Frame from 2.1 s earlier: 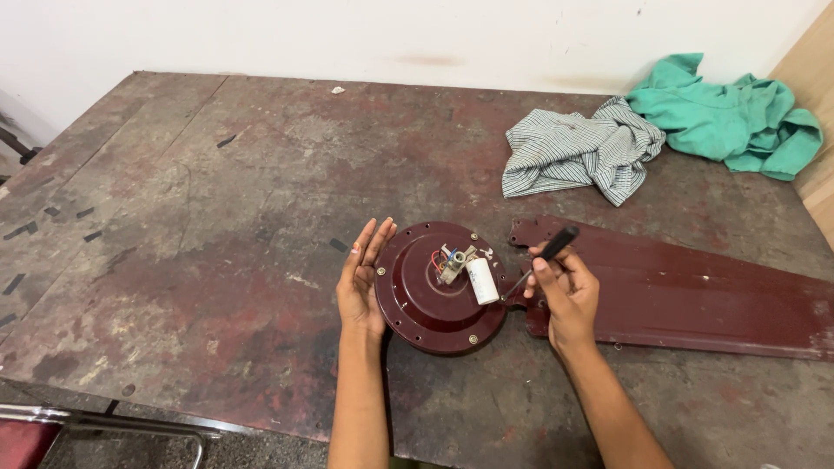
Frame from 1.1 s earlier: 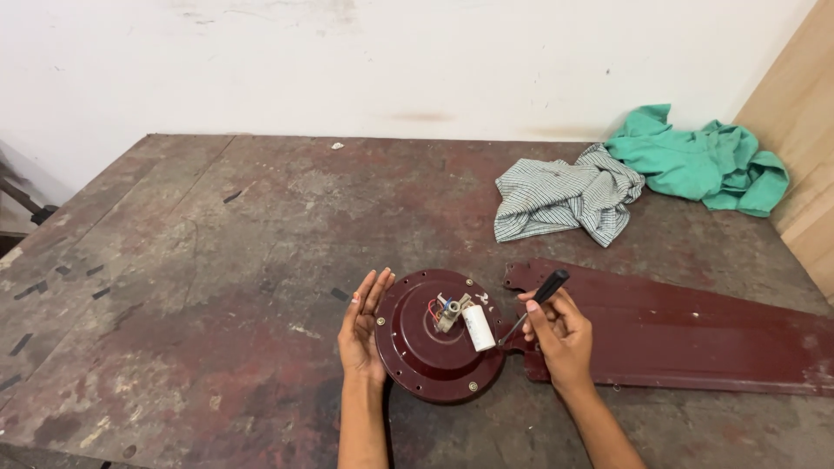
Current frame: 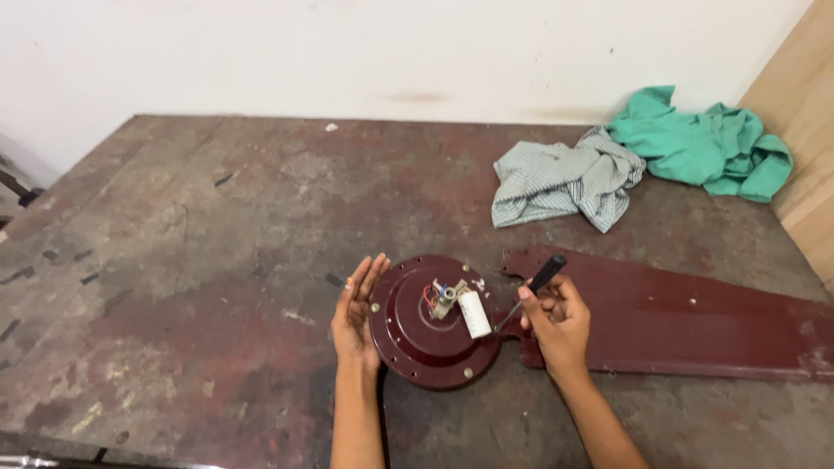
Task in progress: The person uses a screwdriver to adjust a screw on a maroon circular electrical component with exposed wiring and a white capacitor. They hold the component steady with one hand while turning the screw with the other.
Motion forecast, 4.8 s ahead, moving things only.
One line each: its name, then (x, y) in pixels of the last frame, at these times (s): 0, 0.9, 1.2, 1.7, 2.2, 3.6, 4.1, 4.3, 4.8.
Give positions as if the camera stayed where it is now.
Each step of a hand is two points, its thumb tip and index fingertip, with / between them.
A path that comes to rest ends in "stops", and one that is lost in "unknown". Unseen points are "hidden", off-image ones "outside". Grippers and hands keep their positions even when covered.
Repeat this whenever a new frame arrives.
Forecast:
right hand: (523, 292)/(531, 285) (523, 294)/(531, 285) (523, 293)/(530, 284) (520, 291)/(526, 283) (534, 290)/(522, 280) (531, 291)/(518, 283) (519, 299)/(533, 267) (525, 293)/(526, 270) (516, 298)/(513, 282)

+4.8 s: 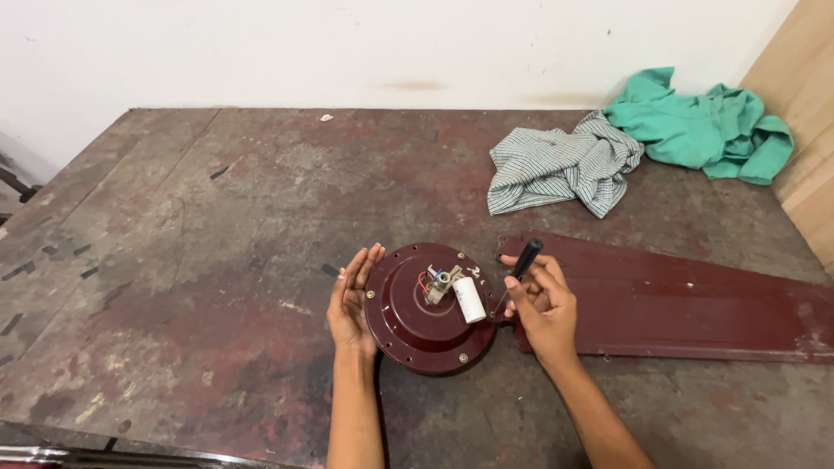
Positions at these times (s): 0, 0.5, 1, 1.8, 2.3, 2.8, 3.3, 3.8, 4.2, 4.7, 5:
right hand: (509, 282)/(506, 266) (514, 283)/(515, 265) (515, 282)/(515, 262) (517, 286)/(516, 264) (522, 284)/(512, 267) (515, 282)/(518, 254) (515, 280)/(511, 263) stops

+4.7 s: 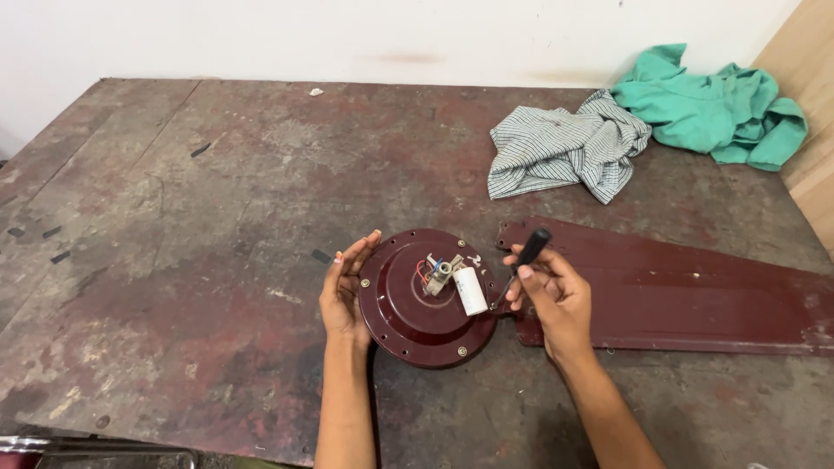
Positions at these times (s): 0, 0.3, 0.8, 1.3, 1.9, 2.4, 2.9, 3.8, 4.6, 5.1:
black-handled screwdriver: (523, 262) (522, 269) (522, 262) (521, 260) (525, 265) (528, 263) (524, 267) (537, 278) (531, 277) (520, 264)
right hand: (523, 270)/(517, 249) (511, 277)/(518, 253) (525, 271)/(519, 252) (520, 271)/(517, 254) (518, 276)/(514, 257) (520, 270)/(516, 245) (513, 278)/(516, 257) (509, 277)/(535, 266) (506, 281)/(527, 269) (524, 272)/(512, 258)

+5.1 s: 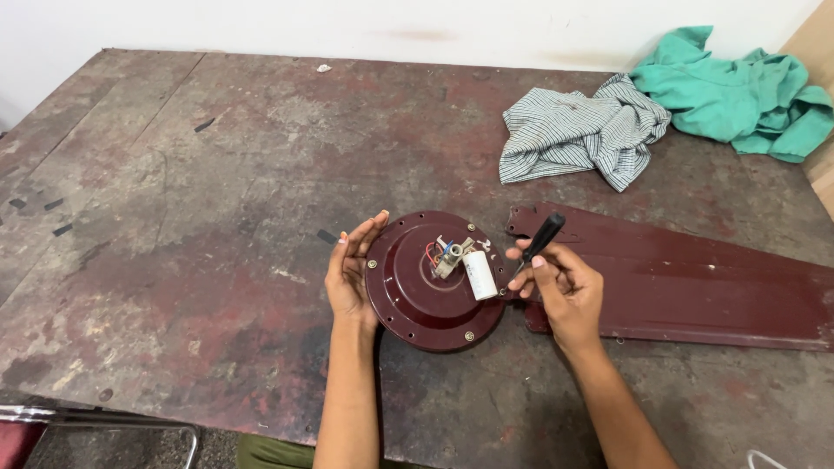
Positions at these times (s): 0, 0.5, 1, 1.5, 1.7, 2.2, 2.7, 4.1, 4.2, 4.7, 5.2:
right hand: (537, 257)/(525, 243) (522, 264)/(533, 251) (541, 256)/(527, 250) (528, 260)/(520, 245) (535, 259)/(523, 241) (525, 262)/(537, 239) (542, 254)/(534, 233) (527, 260)/(536, 241) (526, 261)/(534, 244) (538, 255)/(523, 244) (521, 264)/(521, 246)

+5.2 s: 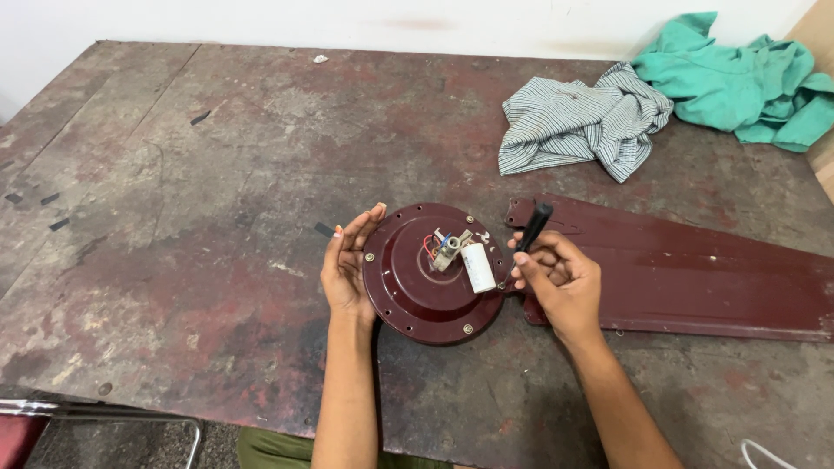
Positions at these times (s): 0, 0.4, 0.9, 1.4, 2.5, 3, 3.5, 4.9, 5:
black-handled screwdriver: (526, 240) (523, 262) (569, 231) (534, 294) (522, 287) (519, 289) (517, 289) (553, 296) (585, 288)
right hand: (520, 256)/(520, 238) (510, 259)/(529, 247) (555, 238)/(563, 226) (538, 307)/(529, 287) (514, 293)/(509, 273) (517, 296)/(513, 276) (518, 300)/(511, 277) (542, 281)/(534, 269) (565, 276)/(557, 271)

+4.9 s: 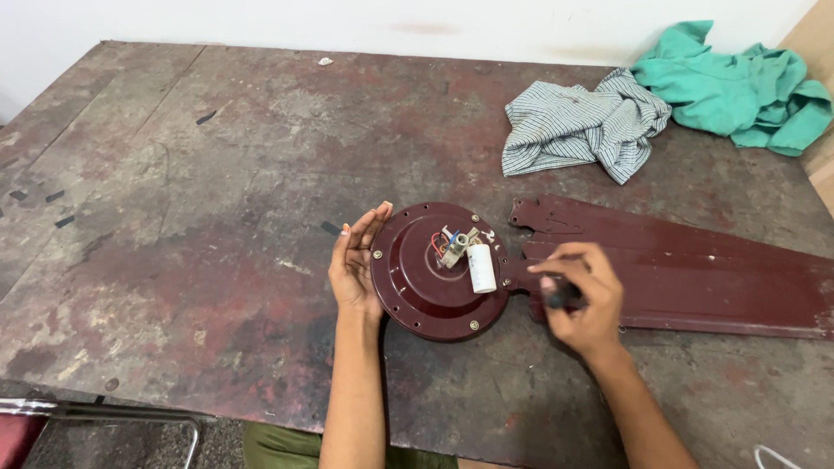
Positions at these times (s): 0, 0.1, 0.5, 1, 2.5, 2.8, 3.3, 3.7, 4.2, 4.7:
black-handled screwdriver: (558, 292) (589, 284) (595, 267) (592, 268) (575, 261) (572, 262) (569, 266) (567, 269) (574, 268) (563, 262)
right hand: (547, 277)/(538, 265) (570, 271)/(561, 267) (579, 254)/(570, 239) (575, 255)/(573, 235) (551, 264)/(552, 251) (549, 266)/(548, 253) (536, 272)/(545, 250) (530, 275)/(538, 252) (534, 274)/(551, 236) (523, 271)/(525, 261)

